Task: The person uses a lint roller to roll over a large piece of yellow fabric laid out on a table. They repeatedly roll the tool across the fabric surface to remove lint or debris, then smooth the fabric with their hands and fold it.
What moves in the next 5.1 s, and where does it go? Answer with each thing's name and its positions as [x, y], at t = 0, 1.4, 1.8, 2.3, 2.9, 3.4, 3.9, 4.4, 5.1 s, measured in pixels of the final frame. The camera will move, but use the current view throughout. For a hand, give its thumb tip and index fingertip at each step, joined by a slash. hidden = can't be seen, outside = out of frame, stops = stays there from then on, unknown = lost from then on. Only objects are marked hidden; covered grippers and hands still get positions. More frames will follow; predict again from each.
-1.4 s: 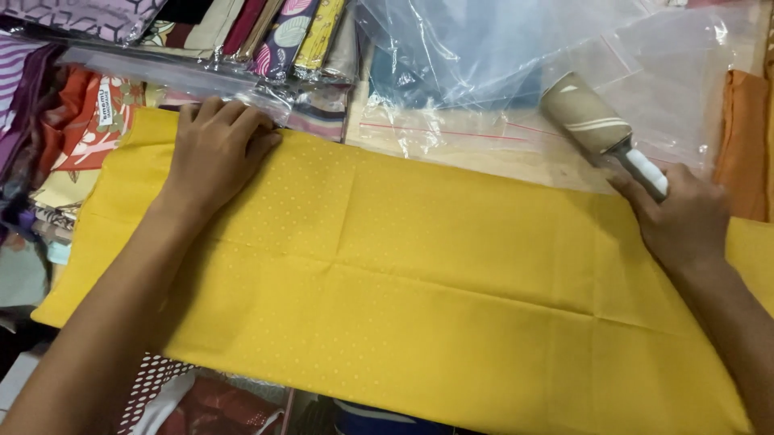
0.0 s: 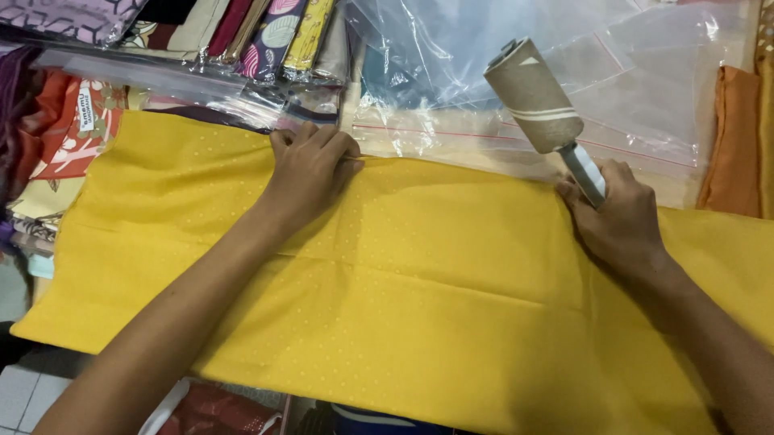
lint roller: [547, 118] [491, 165] [443, 201] [433, 203] [444, 183] [404, 198] [406, 183] [415, 169] [587, 225]
left hand: [360, 160]/[347, 159] [355, 197]/[360, 156] [349, 193]/[359, 154] [351, 193]/[360, 155] [345, 190]/[353, 150] [311, 174]/[305, 127] stops
right hand: [561, 185]/[578, 181] [519, 222]/[526, 192] [491, 248]/[494, 222] [480, 253]/[481, 225] [478, 236]/[487, 210] [456, 248]/[451, 217] [453, 237]/[450, 207] [454, 225]/[457, 196] [627, 275]/[632, 257]

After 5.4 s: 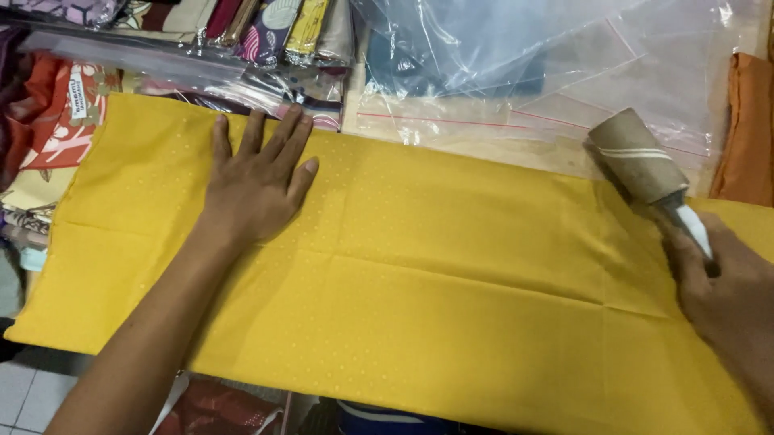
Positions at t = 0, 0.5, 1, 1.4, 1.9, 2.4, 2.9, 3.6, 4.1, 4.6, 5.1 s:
lint roller: [648, 176] [655, 180] [385, 241] [414, 153] [379, 193] [357, 242] [387, 207] [371, 208] [367, 173] [370, 170] [337, 220]
left hand: [314, 162]/[308, 115] [313, 161]/[307, 116] [313, 162]/[308, 118] [314, 162]/[309, 117] [311, 161]/[309, 117] [313, 161]/[311, 118] [313, 162]/[309, 116] [300, 152]/[292, 107] [290, 148]/[293, 109] [274, 154]/[284, 107] [256, 136]/[238, 133]
right hand: [681, 240]/[674, 229] [686, 241]/[681, 246] [454, 275]/[449, 245] [470, 205]/[462, 176] [442, 237]/[436, 206] [422, 276]/[413, 249] [446, 248]/[438, 225] [431, 238]/[423, 212] [421, 210]/[417, 186] [423, 207]/[422, 183] [400, 246]/[397, 226]

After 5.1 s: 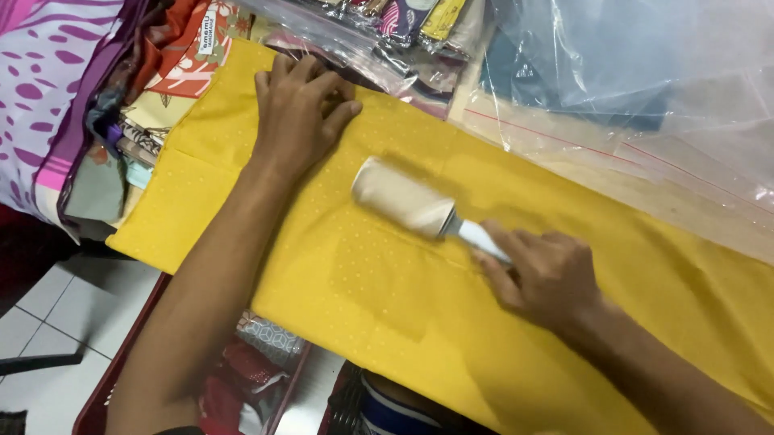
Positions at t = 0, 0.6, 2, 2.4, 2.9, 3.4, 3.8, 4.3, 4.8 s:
lint roller: [423, 208] [446, 179] [403, 251] [411, 218] [329, 348] [432, 181] [436, 179] [433, 163] [412, 168]
left hand: [360, 108]/[345, 101] [356, 102]/[345, 102] [332, 121]/[342, 89] [332, 118]/[344, 89] stops
right hand: [481, 249]/[482, 228] [497, 226]/[495, 204] [467, 285]/[473, 271] [472, 279]/[480, 255] [407, 376]/[419, 350] [489, 224]/[492, 220] [494, 230]/[495, 214] [485, 217]/[488, 198] [465, 213]/[470, 199]

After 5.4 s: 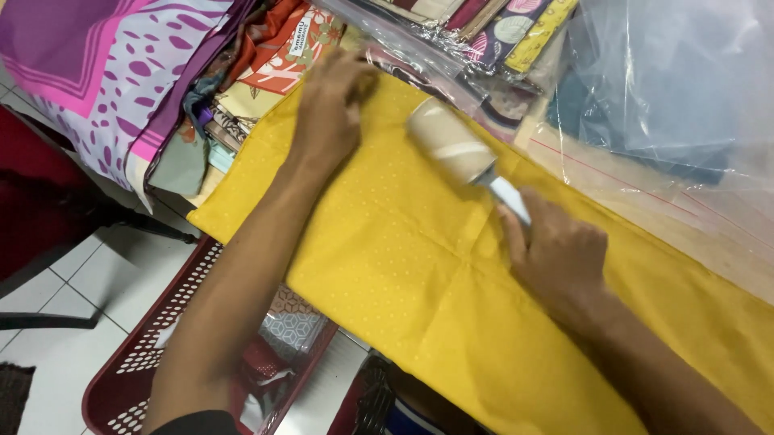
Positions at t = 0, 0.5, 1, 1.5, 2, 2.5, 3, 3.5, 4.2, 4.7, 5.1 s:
lint roller: [463, 156] [497, 135] [494, 135] [493, 134] [488, 137] [498, 154] [537, 174] [547, 204] [448, 218] [458, 216] [456, 182]
left hand: [359, 90]/[375, 70] [348, 104]/[284, 111] [325, 118]/[328, 74] [322, 50]/[315, 41] [328, 32]/[317, 36] [322, 60]/[309, 64] [312, 61]/[295, 59] [252, 181]/[217, 186] [327, 197]/[323, 154] [330, 200]/[324, 158] [331, 189]/[327, 161]
right hand: [505, 212]/[517, 194] [528, 198]/[542, 191] [527, 198]/[539, 190] [526, 198]/[537, 192] [523, 199]/[536, 193] [542, 222]/[544, 218] [570, 246]/[570, 250] [582, 268]/[579, 274] [499, 265]/[511, 244] [510, 273]/[523, 252] [496, 243]/[511, 225]

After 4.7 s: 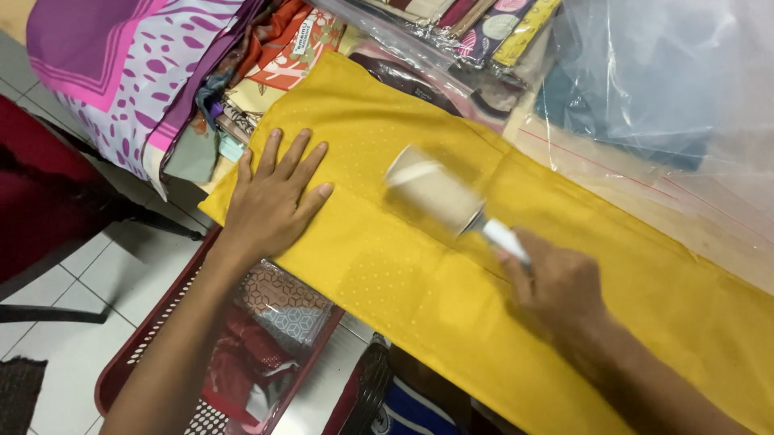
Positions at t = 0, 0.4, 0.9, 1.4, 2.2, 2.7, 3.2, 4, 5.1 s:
lint roller: [451, 202] [448, 170] [449, 117] [407, 132] [379, 107] [386, 88] [375, 65] [368, 55] [389, 93]
left hand: [330, 187]/[325, 149] [332, 177]/[328, 152] [349, 105]/[350, 85] [348, 104]/[348, 84] [350, 106]/[332, 70] [352, 106]/[322, 72] stops
right hand: [499, 254]/[512, 234] [485, 226]/[500, 209] [480, 176]/[498, 184] [452, 182]/[472, 181] [420, 149]/[445, 140] [418, 126]/[446, 132] [404, 110]/[432, 113] [393, 101]/[423, 113] [428, 146]/[446, 162]

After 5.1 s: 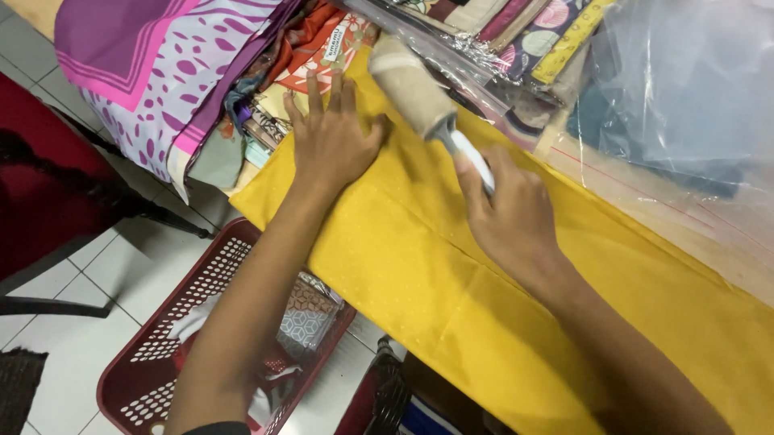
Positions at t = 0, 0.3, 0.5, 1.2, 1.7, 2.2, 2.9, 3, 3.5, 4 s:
lint roller: [424, 106] [456, 128] [429, 175] [446, 175] [470, 165] [480, 159] [436, 152] [410, 170] [288, 107] [342, 144]
left hand: [385, 113]/[349, 82] [377, 111]/[351, 79] [369, 108]/[349, 76] [370, 108]/[352, 78] [368, 107]/[351, 78] [367, 109]/[354, 80] [440, 216]/[426, 217] [403, 220]/[384, 225] [295, 144]/[261, 154] [311, 196]/[302, 185]
right hand: [463, 162]/[478, 178] [492, 178]/[506, 187] [487, 223]/[495, 227] [492, 222]/[504, 224] [511, 213]/[520, 207] [515, 213]/[528, 217] [469, 267]/[453, 236] [489, 245]/[472, 228] [500, 237]/[483, 240] [494, 241]/[483, 245]

